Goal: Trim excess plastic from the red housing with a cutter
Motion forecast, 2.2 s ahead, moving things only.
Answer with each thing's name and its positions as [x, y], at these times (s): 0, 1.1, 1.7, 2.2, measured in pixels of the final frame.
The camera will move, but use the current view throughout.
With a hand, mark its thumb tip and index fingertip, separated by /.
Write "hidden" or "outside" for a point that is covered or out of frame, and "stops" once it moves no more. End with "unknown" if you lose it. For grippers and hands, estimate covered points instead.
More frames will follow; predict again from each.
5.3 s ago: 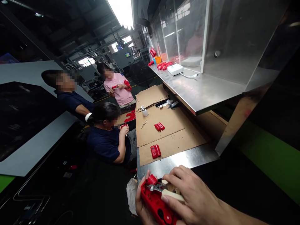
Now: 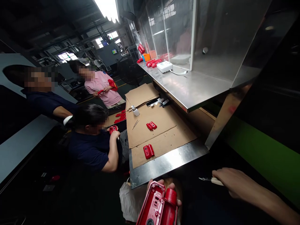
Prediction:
cutter with cream handles: [215, 181] [165, 211] stops
right hand: [227, 184]/[221, 187] [165, 219]/[167, 205] [165, 217]/[167, 203] [166, 217]/[167, 200]

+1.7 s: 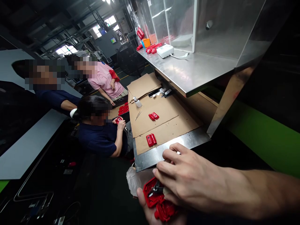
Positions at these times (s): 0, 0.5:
left hand: [139, 187]/[151, 172] [146, 187]/[152, 168]

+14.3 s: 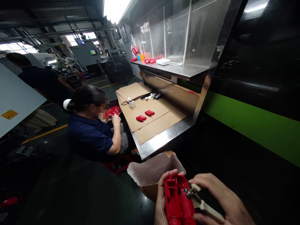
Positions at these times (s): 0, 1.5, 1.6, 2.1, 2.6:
red plastic housing: [179, 202] [163, 202] [162, 203] [160, 209] [160, 209]
cutter with cream handles: [201, 201] [197, 192] [186, 203] [168, 219] [168, 221]
left hand: [175, 197]/[167, 176] [142, 193]/[164, 179] [140, 192]/[162, 183] [141, 193]/[171, 180] [143, 193]/[174, 182]
right hand: [196, 214]/[193, 187] [196, 207]/[192, 182] [187, 215]/[179, 186] [170, 223]/[161, 201] [170, 224]/[164, 207]

